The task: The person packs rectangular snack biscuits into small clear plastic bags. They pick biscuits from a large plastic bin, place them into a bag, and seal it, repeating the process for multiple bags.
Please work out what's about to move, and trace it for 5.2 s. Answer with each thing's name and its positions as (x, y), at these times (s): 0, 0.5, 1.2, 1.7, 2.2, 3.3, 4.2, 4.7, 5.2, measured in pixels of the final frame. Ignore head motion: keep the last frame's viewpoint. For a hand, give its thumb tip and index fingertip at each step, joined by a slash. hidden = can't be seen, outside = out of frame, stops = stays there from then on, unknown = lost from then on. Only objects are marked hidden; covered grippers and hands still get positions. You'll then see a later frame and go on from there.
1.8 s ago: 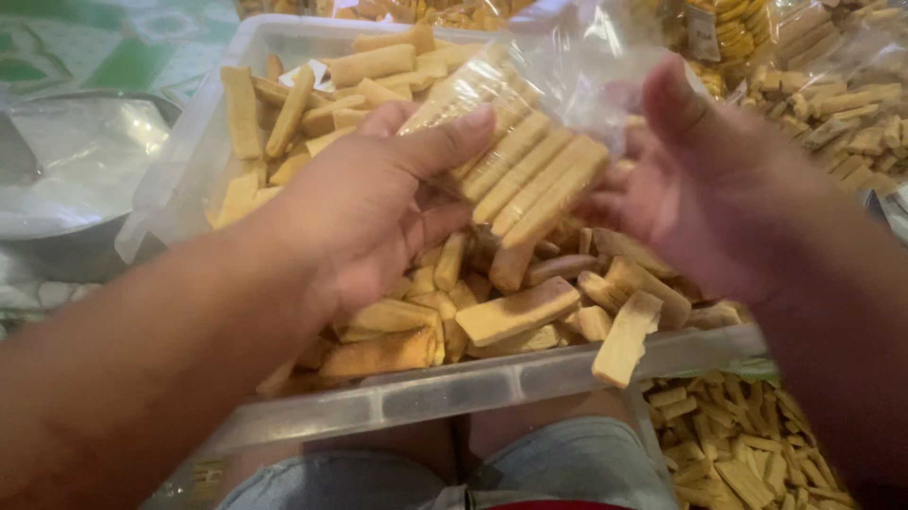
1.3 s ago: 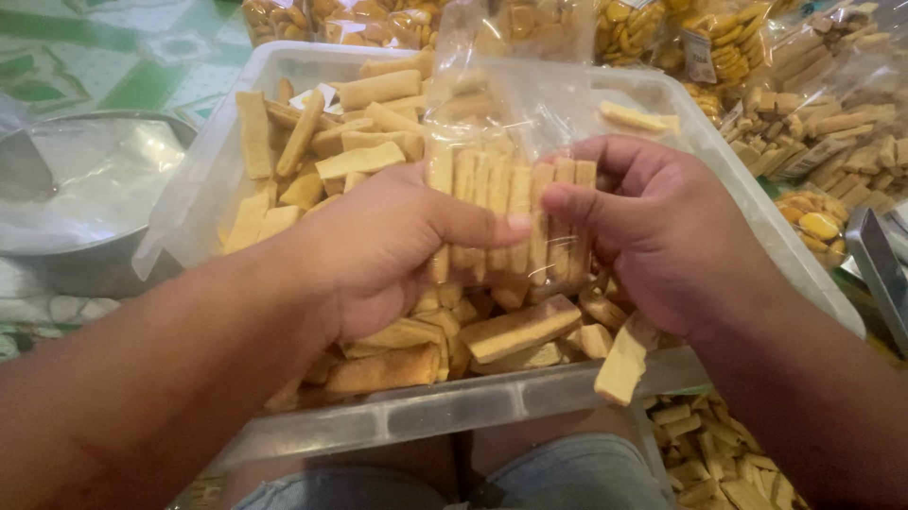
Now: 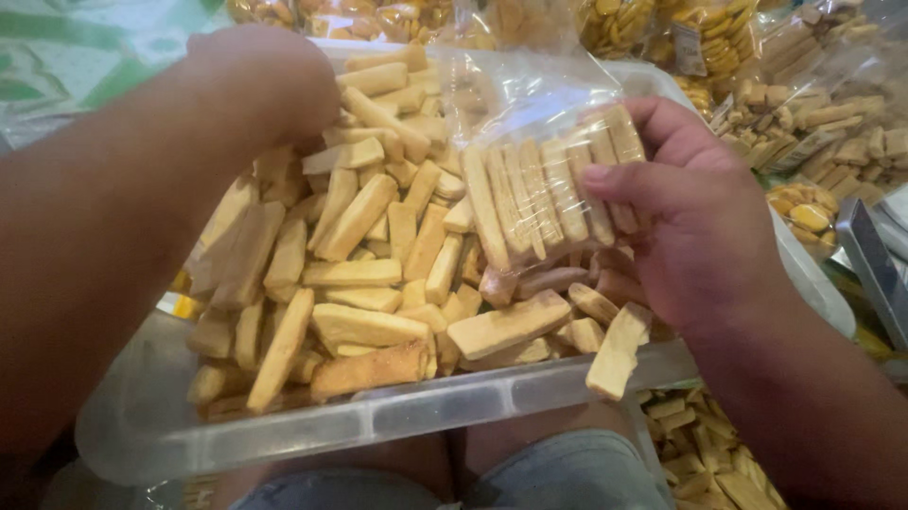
clear plastic bag filled with biscuits: (546, 170) (547, 162) (573, 133) (556, 141) (548, 177) (551, 166) (499, 159) hidden hidden
small white and yellow packet: hidden hidden (487, 122) (535, 187) (545, 157) (601, 176) hidden hidden hidden
left hand: (317, 115)/(291, 90) (291, 53)/(286, 34) (477, 74)/(475, 81) (525, 142)/(521, 141) (542, 117)/(536, 128) (541, 185)/(554, 104) (465, 186)/(460, 66) (165, 84)/(116, 16) (270, 29)/outside
right hand: (596, 168)/(585, 122) (596, 159)/(591, 112) (611, 157)/(670, 71) (659, 112)/(706, 59) (569, 174)/(591, 152) (649, 155)/(627, 155) (602, 168)/(575, 161) (573, 118)/(580, 111) (576, 52)/(586, 50)

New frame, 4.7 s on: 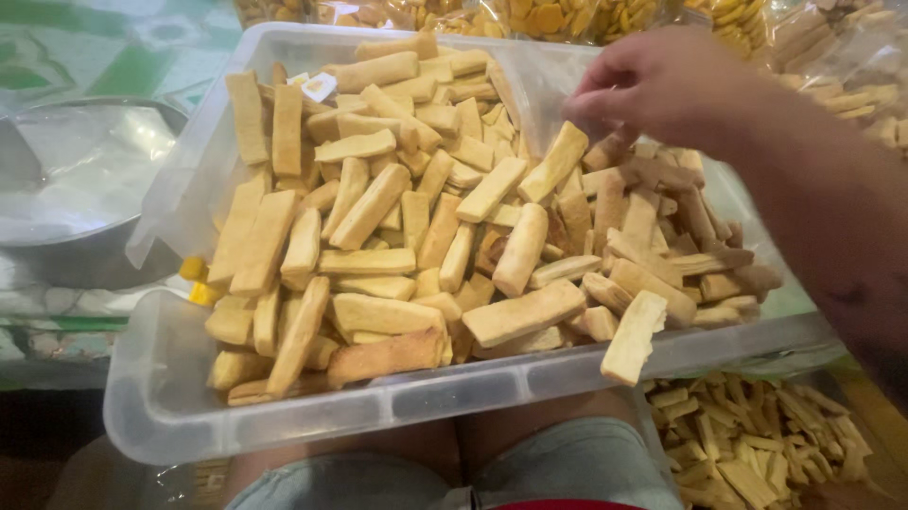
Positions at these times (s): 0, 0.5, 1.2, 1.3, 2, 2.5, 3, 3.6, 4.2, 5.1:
small clear plastic bag: (550, 92) (562, 78) (518, 144) (524, 149) (515, 167) (604, 198) (476, 44) (526, 83) (548, 90) (374, 33)
left hand: (172, 72)/(124, 2) (281, 14)/outside (516, 104)/(513, 84) (528, 108)/(528, 93) (521, 17)/(532, 91) (521, 27)/(528, 48) (416, 27)/(488, 84) (580, 117)/(583, 137) (528, 83)/(553, 96) outside
right hand: (581, 112)/(587, 106) (585, 46)/(595, 43) (578, 82)/(569, 41) (563, 83)/(562, 74) (638, 2)/(602, 43) (638, 17)/(576, 128) (674, 54)/(558, 49) (487, 267)/(498, 235) (499, 274)/(511, 264) (375, 272)/(324, 210)

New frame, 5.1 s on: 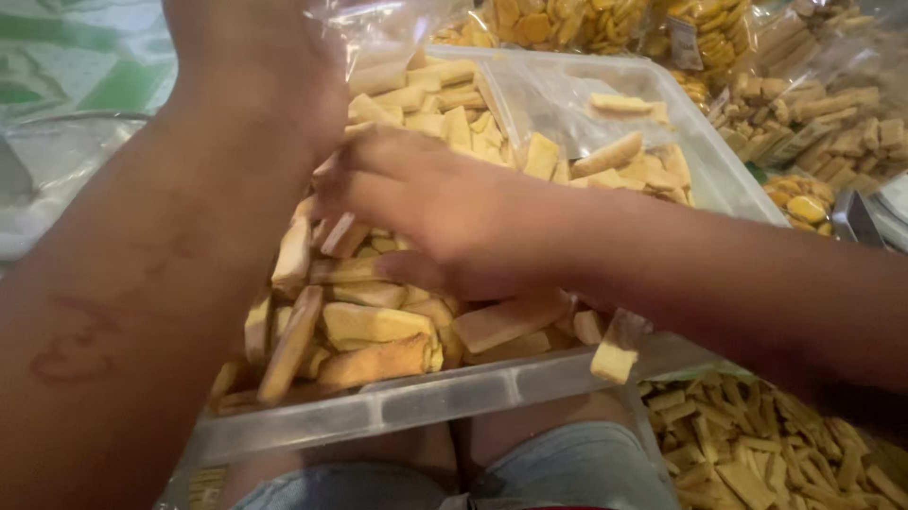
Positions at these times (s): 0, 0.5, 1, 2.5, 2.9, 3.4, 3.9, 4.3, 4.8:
small clear plastic bag: (380, 42) (398, 52) (417, 62) (432, 67) (433, 56) (418, 56) (418, 61) (427, 73) (413, 92)
handful of rectangular biscuits: hidden hidden (496, 182) (492, 215) (515, 213) (405, 199) (385, 235) (387, 255) (493, 215)
right hand: (380, 274)/(331, 213) (367, 279)/(327, 270) (508, 206)/(495, 174) (526, 217)/(470, 199) (538, 226)/(512, 196) (409, 225)/(434, 203) (385, 265)/(420, 227) (400, 288)/(400, 209) (505, 273)/(486, 196)

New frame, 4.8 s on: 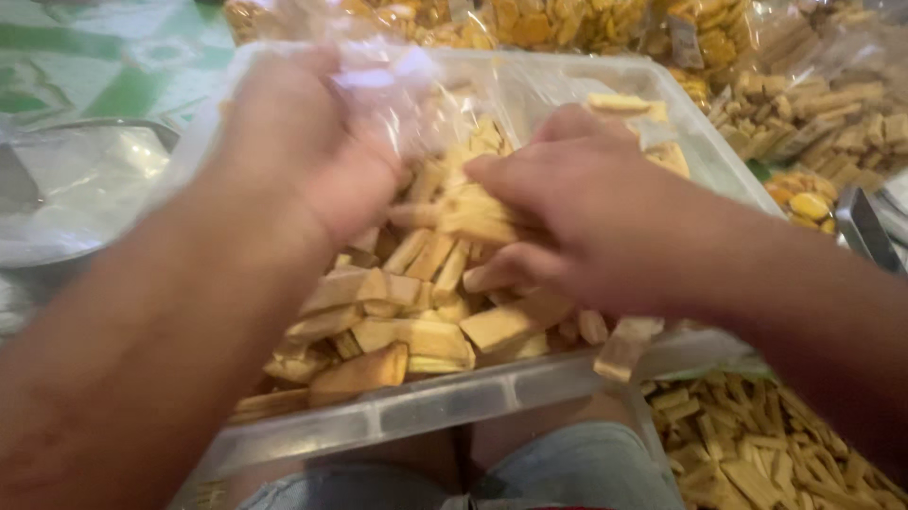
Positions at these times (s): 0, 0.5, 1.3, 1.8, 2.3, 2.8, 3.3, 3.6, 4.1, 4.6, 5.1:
small clear plastic bag: (394, 96) (407, 129) (413, 109) (428, 145) (488, 148) (507, 152) (564, 163) (535, 167) (450, 120) (475, 127) (524, 171)
handful of rectangular biscuits: (480, 215) (556, 137) (500, 171) (485, 203) (459, 148) (450, 152) (514, 192) (487, 203) (417, 156) (440, 164) (482, 211)
golden rectangular biscuit: hidden hidden hidden hidden hidden hidden hidden hidden (487, 232) (569, 99) (507, 160)
left hand: (344, 38)/(398, 19) (318, 101)/(374, 76) (435, 101)/(449, 111) (434, 133)/(483, 137) (521, 111)/(562, 133) (437, 105)/(472, 117) (492, 105)/(547, 153) (475, 130)/(493, 153) (393, 87)/(411, 96) (409, 90)/(429, 111) (470, 129)/(486, 151)
right hand: (493, 272)/(473, 196) (581, 178)/(556, 164) (498, 202)/(504, 126) (492, 251)/(465, 146) (503, 201)/(506, 115) (490, 203)/(479, 114) (602, 192)/(562, 151) (578, 186)/(554, 168) (518, 248)/(517, 230) (630, 96)/(617, 69) (562, 167)/(531, 139)

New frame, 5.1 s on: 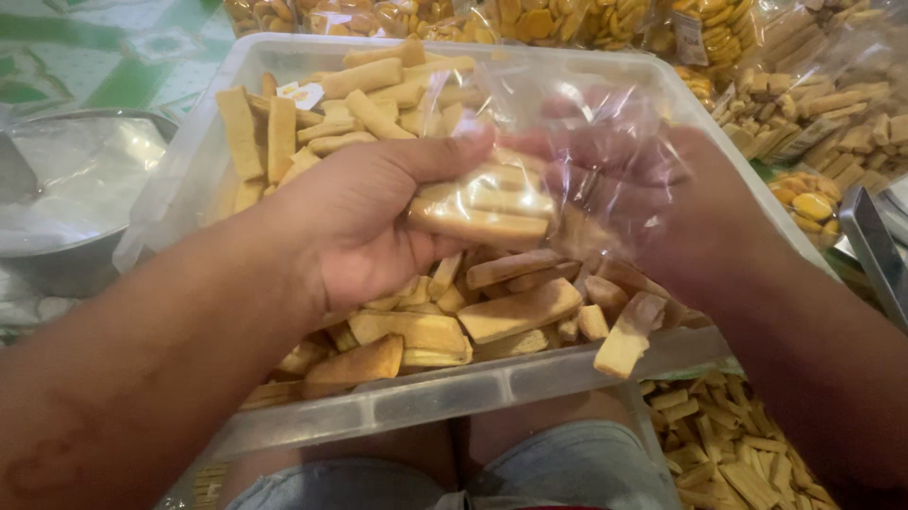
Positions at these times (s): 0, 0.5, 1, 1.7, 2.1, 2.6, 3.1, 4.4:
small clear plastic bag: (525, 170) (455, 106) (467, 116) (505, 143) (512, 160) (529, 148) (516, 159) (494, 134)
handful of rectangular biscuits: (482, 210) (426, 149) (444, 164) (478, 196) (482, 210) (500, 196) (489, 206) (455, 185)
golden rectangular biscuit: (508, 159) (419, 110) (432, 131) (484, 141) (488, 154) (507, 143) (497, 156) (451, 129)
pale rectangular biscuit: (514, 266) (508, 270) (573, 103) (523, 109) (505, 124) (516, 91) (510, 125) (457, 94)
left hand: (471, 127)/(487, 150) (396, 63)/(417, 81) (411, 89)/(443, 89) (466, 104)/(479, 115) (472, 102)/(491, 119) (471, 109)/(493, 127) (472, 106)/(489, 126) (432, 73)/(453, 94)
right hand: (563, 166)/(532, 138) (538, 278)/(526, 253) (613, 94)/(595, 92) (577, 133)/(565, 108) (563, 152)/(538, 123) (581, 133)/(586, 105) (562, 154)/(554, 115) (626, 147)/(628, 162)

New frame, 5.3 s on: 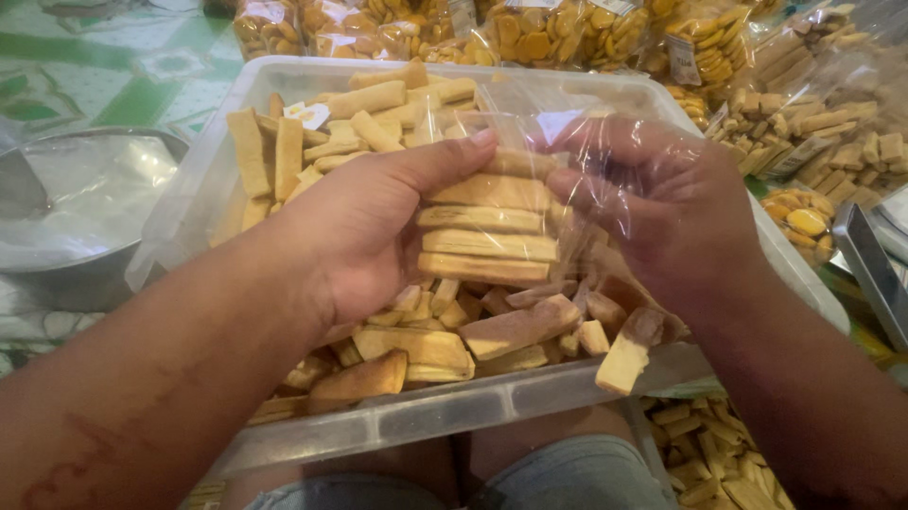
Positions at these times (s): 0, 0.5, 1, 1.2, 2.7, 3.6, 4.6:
small clear plastic bag: (518, 191) (532, 198) (492, 181) (464, 147) (459, 149) (519, 174) (521, 204)
handful of rectangular biscuits: (487, 244) (501, 244) (468, 232) (445, 189) (438, 191) (489, 224) (495, 254)
golden rectangular biscuit: (491, 193) (501, 190) (468, 181) (437, 142) (428, 145) (482, 171) (495, 199)
pale rectangular biscuit: (511, 163) (518, 154) (488, 154) (450, 112) (435, 115) (485, 142) (518, 169)
pale rectangular biscuit: hidden hidden hidden hidden (644, 133) (561, 110) (477, 143)
left hand: (484, 136)/(500, 155) (489, 134)/(510, 152) (471, 119)/(481, 141) (421, 85)/(433, 102) (402, 82)/(428, 103) (436, 96)/(476, 120) (496, 146)/(519, 167)
right hand: (560, 177)/(547, 145) (562, 161)/(569, 131) (593, 156)/(595, 142) (579, 214)/(572, 199) (679, 101)/(686, 86) (613, 127)/(629, 98) (563, 169)/(558, 148)

